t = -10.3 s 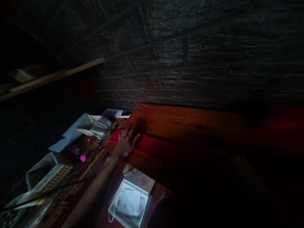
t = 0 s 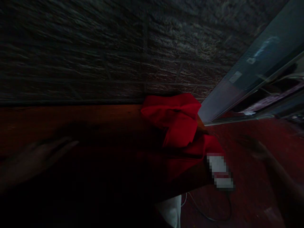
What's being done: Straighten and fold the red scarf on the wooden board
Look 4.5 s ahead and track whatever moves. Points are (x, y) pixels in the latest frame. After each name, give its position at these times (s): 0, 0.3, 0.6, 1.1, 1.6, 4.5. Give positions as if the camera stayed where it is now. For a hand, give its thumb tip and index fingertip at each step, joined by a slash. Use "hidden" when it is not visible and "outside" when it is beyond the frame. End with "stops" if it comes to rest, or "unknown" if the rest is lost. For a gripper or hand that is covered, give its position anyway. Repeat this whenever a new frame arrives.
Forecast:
long red fringed scarf: (119, 163) (126, 160) (132, 163) (133, 156) (123, 160) hidden
left hand: (71, 147)/(77, 142) (115, 149)/(119, 146) (146, 155)/(144, 153) (146, 146)/(144, 148) (126, 151)/(130, 143) unknown

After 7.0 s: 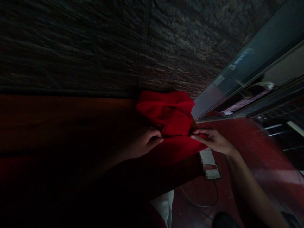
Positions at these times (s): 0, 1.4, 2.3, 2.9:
long red fringed scarf: (133, 158) (139, 156) (138, 155) (137, 155)

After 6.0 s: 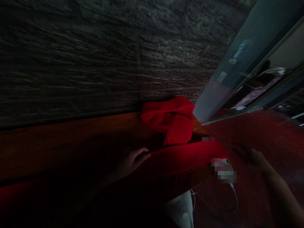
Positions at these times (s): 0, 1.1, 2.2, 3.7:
long red fringed scarf: (131, 172) (131, 172) (130, 172) (141, 167)
left hand: (149, 154)/(150, 154) (150, 152)/(152, 153) (155, 153)/(158, 151) (171, 146)/(171, 151)
right hand: (231, 150)/(228, 144) (191, 147)/(188, 146) (189, 150)/(188, 149) (193, 144)/(193, 145)

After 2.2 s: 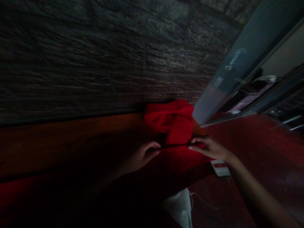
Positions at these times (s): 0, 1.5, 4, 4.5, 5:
long red fringed scarf: (133, 170) (144, 165) (141, 157) (153, 165) (156, 170)
left hand: (159, 150)/(162, 149) (173, 145)/(174, 149) unknown
right hand: (190, 148)/(189, 148) (194, 143)/(194, 145) (248, 159)/(239, 152) (231, 149)/(226, 147) (226, 150)/(221, 152)

